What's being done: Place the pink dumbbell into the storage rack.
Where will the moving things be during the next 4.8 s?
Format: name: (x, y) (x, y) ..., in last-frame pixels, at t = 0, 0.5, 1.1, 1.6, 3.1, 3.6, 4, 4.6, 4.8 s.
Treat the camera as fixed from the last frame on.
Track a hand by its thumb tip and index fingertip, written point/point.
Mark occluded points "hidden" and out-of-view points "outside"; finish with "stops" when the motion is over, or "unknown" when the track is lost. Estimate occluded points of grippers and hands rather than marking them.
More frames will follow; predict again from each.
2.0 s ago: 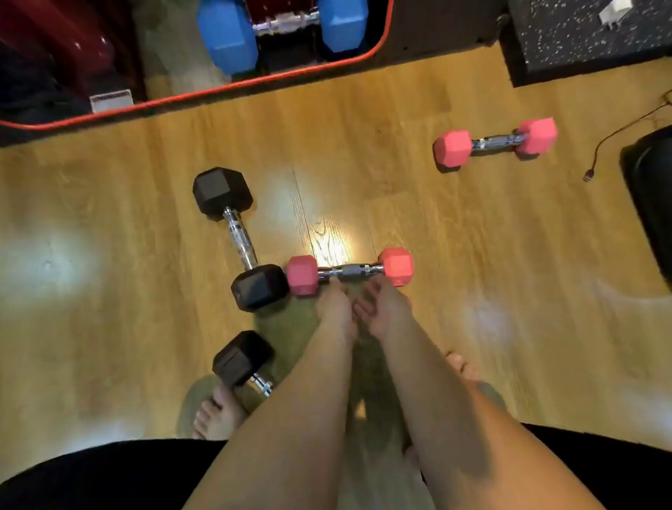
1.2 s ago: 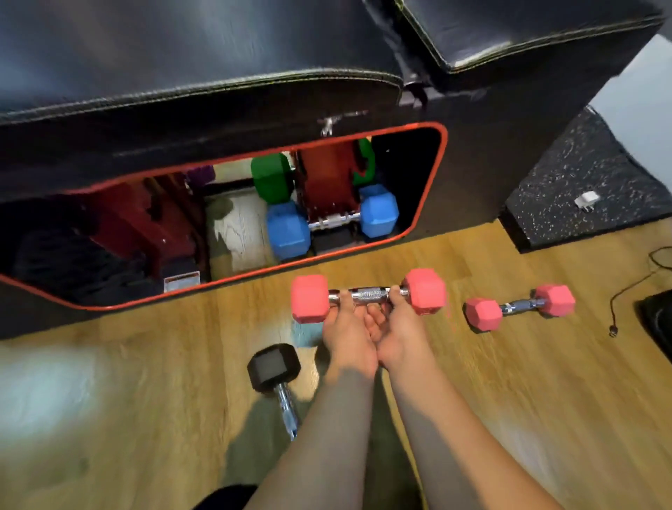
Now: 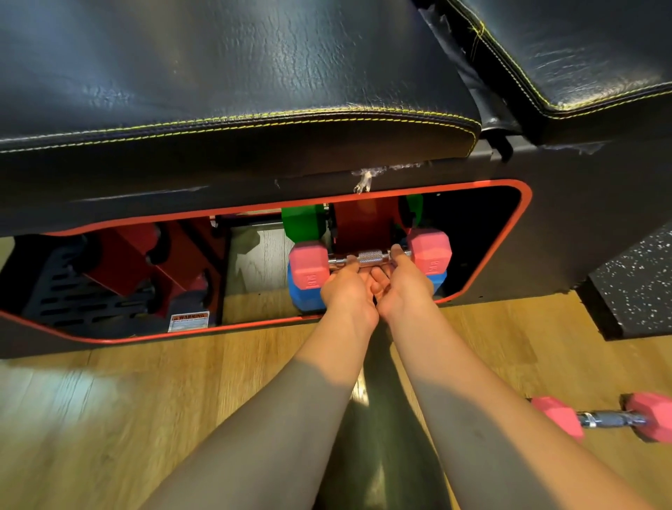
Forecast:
pink dumbbell: (370, 258) (369, 256) (364, 241) stops
pink dumbbell: (609, 419) (609, 419) (609, 419) (609, 419) (604, 424) (433, 407) (380, 400) (381, 402) (390, 367)
left hand: (360, 265)/(361, 259) (365, 276)/(364, 266) (372, 266)/(370, 251) (453, 282)/(450, 270) (560, 444)/(559, 412) (387, 435)/(400, 393) (340, 415)/(348, 385) (344, 428)/(345, 396) (354, 400)/(348, 354)
right hand: (386, 248)/(381, 257) (386, 248)/(382, 258) (392, 250)/(386, 248) (489, 258)/(479, 259) (574, 455)/(562, 424) (456, 435)/(459, 448) (422, 420)/(454, 409) (418, 414)/(442, 404) (430, 381)/(455, 377)

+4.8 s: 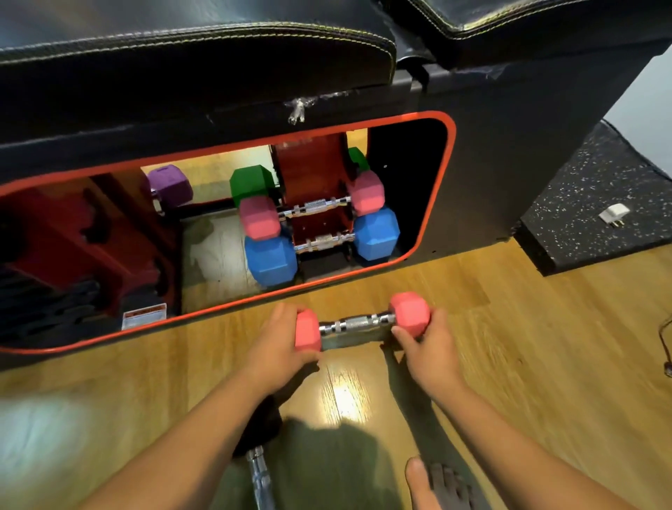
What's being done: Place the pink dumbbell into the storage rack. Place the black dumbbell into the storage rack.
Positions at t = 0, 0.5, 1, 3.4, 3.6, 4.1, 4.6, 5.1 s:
pink dumbbell: (357, 323) (320, 195) (314, 161) hidden (322, 162) stops
black dumbbell: (260, 478) (260, 478) (260, 478) (233, 475) (212, 427) (205, 405) (199, 407) (192, 411)
left hand: (326, 357)/(314, 314) (278, 240)/(248, 189) (272, 186)/(244, 170) (211, 438)/(193, 394) (181, 433)/(138, 416) (174, 403)/(135, 394) (181, 412)/(134, 395) (171, 423)/(126, 395)
right hand: (396, 328)/(418, 319) (378, 190)/(407, 165) (364, 154)/(391, 139) outside/(304, 470) (252, 440)/(275, 373) (248, 403)/(276, 346) (249, 402)/(282, 362) (248, 401)/(281, 371)

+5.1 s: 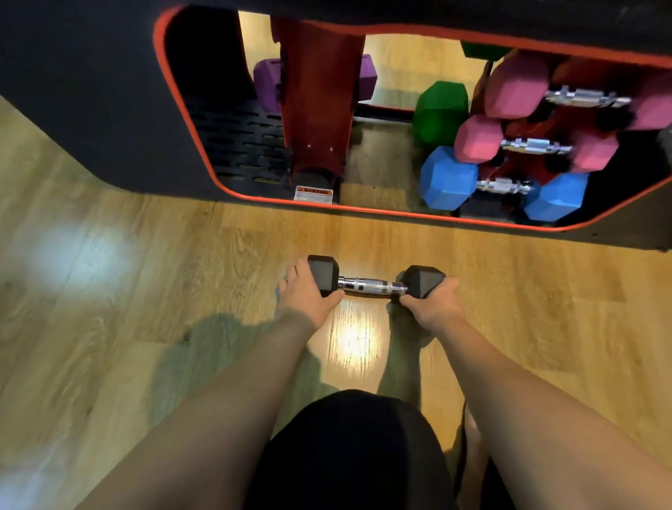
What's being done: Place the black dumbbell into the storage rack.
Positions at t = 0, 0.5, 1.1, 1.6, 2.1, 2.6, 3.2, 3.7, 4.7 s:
black dumbbell: (372, 286) (371, 284) (361, 285) (319, 189) (318, 148) (321, 151) stops
left hand: (341, 289)/(305, 254) (343, 292)/(305, 255) (331, 291)/(294, 260) (287, 199)/(240, 163) (288, 161)/(243, 128) (295, 172)/(252, 116) (290, 240)/(262, 192) outside/(295, 415) outside/(377, 507)
right hand: (401, 297)/(436, 284) (398, 299)/(436, 284) (391, 302)/(426, 288) (351, 204)/(394, 192) (347, 163)/(383, 161) (356, 170)/(386, 156) (356, 215)/(382, 182) (392, 453)/(402, 392) outside

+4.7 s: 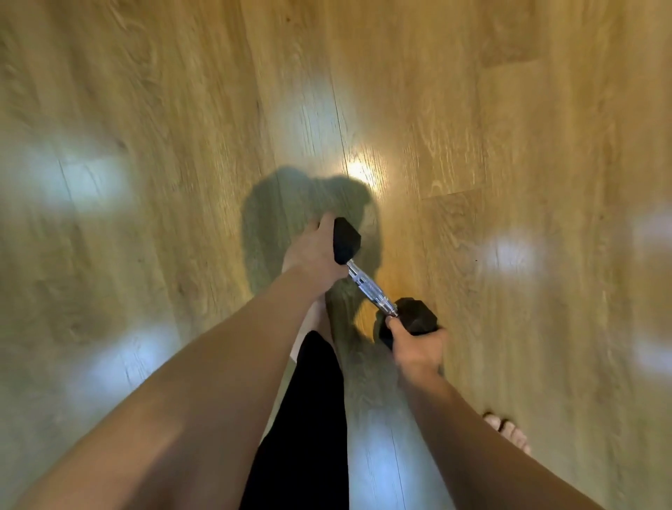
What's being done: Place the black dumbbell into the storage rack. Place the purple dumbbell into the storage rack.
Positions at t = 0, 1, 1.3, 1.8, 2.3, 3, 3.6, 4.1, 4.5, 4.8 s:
black dumbbell: (372, 289) outside outside outside hidden hidden hidden hidden hidden hidden
left hand: (345, 270)/(335, 223) outside outside outside outside unknown
right hand: (391, 320)/(427, 330) outside outside outside outside unknown

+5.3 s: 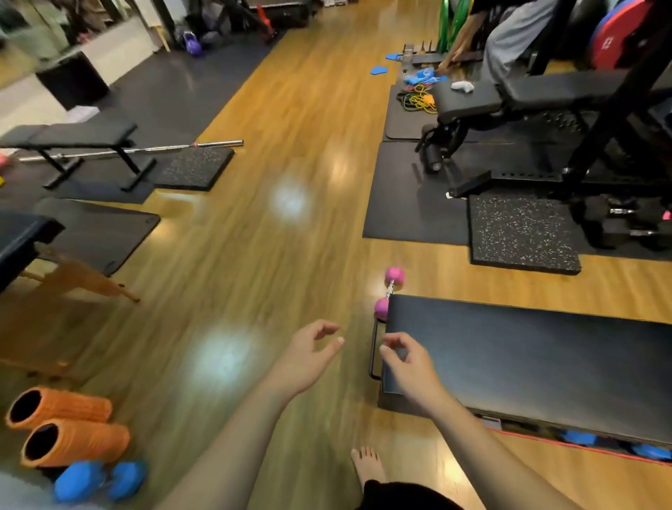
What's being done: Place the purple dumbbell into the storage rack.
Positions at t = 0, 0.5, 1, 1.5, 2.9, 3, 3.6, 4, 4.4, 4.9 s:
left hand: (343, 338)/(342, 329) (300, 247)/(301, 243) (304, 182)/(310, 182) (359, 123)/(363, 123) (508, 103)/(512, 107) (523, 109)/(526, 114) (570, 149)/(570, 157) (552, 169)/(549, 179) (466, 195)/(463, 201) (406, 258)/(405, 263)
right hand: (381, 346)/(379, 341) (336, 258)/(336, 253) (328, 203)/(331, 200) (377, 141)/(378, 138) (501, 122)/(505, 125) (518, 121)/(523, 126) (546, 164)/(548, 169) (518, 170)/(517, 176) (447, 182)/(444, 187) (403, 235)/(399, 235)

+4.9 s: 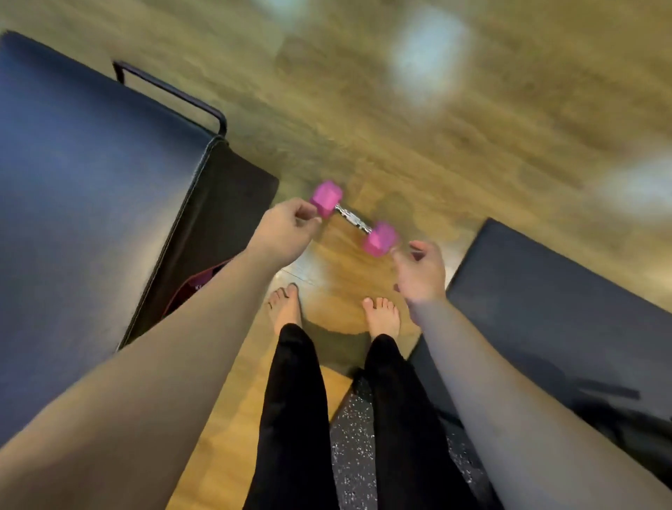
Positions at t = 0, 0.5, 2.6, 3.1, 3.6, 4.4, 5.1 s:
purple dumbbell: (354, 219) (354, 219) (183, 328) (165, 317) (147, 305) stops
small purple dumbbell: (205, 280) (205, 280) (205, 280) (205, 280) (205, 280) (205, 280) (203, 296)
left hand: (318, 220)/(315, 217) (333, 209)/(321, 184) (160, 369)/(134, 387) unknown
right hand: (392, 247)/(406, 243) (366, 229)/(395, 233) (190, 328)/(186, 287) unknown

